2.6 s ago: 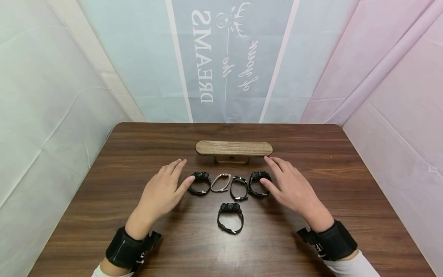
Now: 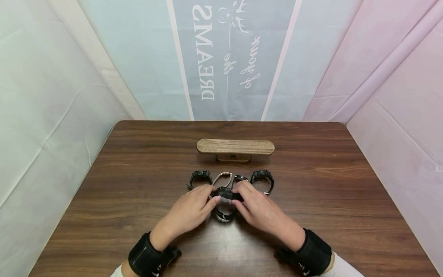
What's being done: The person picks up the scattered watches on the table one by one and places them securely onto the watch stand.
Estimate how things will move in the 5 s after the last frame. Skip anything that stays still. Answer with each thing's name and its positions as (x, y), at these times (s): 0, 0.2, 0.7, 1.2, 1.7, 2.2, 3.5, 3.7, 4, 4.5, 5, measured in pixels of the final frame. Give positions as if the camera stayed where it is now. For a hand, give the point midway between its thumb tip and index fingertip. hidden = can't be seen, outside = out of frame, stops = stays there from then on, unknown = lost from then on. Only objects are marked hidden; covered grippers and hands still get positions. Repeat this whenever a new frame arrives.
black round-faced sports watch: (224, 203) (224, 201) (223, 197) (224, 195) (224, 196) (226, 199) (254, 172) (262, 162) (274, 156) (285, 150) (287, 147)
left hand: (221, 197) (221, 197) (219, 194) (219, 191) (222, 192) (224, 194) (210, 149) stops
right hand: (236, 199) (236, 199) (232, 197) (229, 197) (226, 201) (226, 203) (255, 171) (265, 163) (277, 156) (287, 147) (290, 143)

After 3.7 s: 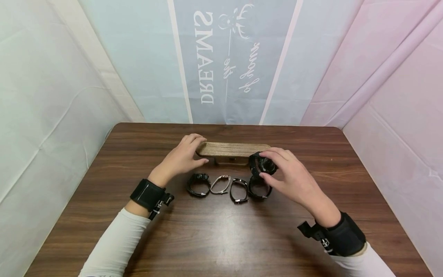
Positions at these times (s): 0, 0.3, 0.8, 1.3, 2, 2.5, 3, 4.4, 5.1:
black round-faced sports watch: (262, 165) (273, 159) (283, 154) (285, 151) (274, 151) (270, 152) (267, 152) (255, 152) (248, 152)
right hand: (264, 166) (276, 159) (286, 151) (288, 147) (277, 148) (271, 149) (270, 152) (257, 151) (251, 151)

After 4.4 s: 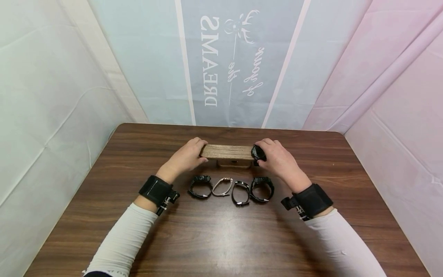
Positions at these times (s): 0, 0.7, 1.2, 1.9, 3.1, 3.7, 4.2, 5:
black round-faced sports watch: (258, 155) (251, 155) (247, 154) (244, 154) stops
right hand: (260, 154) (254, 153) (249, 153) (245, 153) (247, 152) (252, 155) (255, 157) (259, 163)

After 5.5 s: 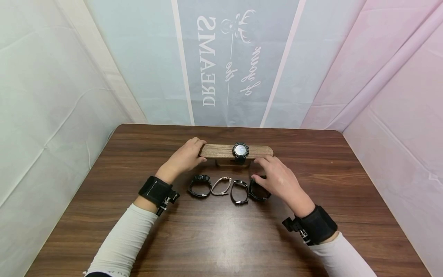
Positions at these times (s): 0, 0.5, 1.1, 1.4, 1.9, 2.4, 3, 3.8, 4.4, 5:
black round-faced sports watch: (260, 189) (260, 189) (260, 189) (260, 189) (259, 188) (260, 188) (259, 188) (260, 183) (258, 177) (254, 172)
right hand: (257, 171) (258, 176) (257, 179) (257, 180) (257, 180) (262, 180) (267, 179) (267, 176) stops

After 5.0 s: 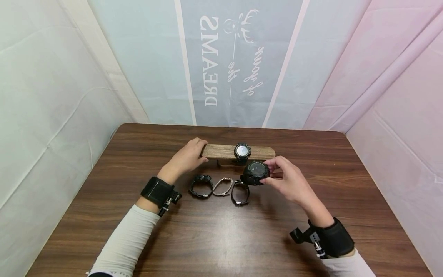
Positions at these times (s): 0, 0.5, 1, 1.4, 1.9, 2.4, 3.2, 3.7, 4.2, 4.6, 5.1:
black round-faced sports watch: (255, 173) (251, 173) (247, 172) (245, 172) (244, 171) (241, 170) (235, 170) (233, 169) (229, 168) (224, 167) (217, 164)
left hand: (210, 152) (211, 152) (212, 150) (222, 150) (237, 158) (244, 164) (243, 169) (240, 169) (237, 169) (234, 166) (225, 162)
right hand: (267, 175) (262, 176) (258, 176) (256, 176) (254, 176) (249, 175) (243, 175) (240, 176) (238, 177) (239, 177) (250, 171)

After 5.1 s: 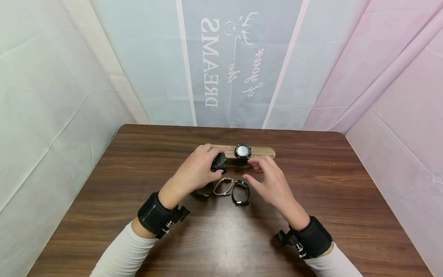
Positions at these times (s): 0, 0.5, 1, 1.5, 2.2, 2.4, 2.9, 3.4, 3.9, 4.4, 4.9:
black round-faced sports watch: (218, 163) (212, 160) (207, 157) (203, 155) (197, 154) (195, 154) (193, 153) (195, 153) (199, 153) (203, 153) (206, 153)
left hand: (226, 162) (219, 159) (213, 156) (210, 155) (203, 154) (201, 154) (198, 154) (201, 153) (206, 153) (209, 153) (212, 153)
right hand: (250, 171) (258, 167) (267, 160) (269, 157) stops

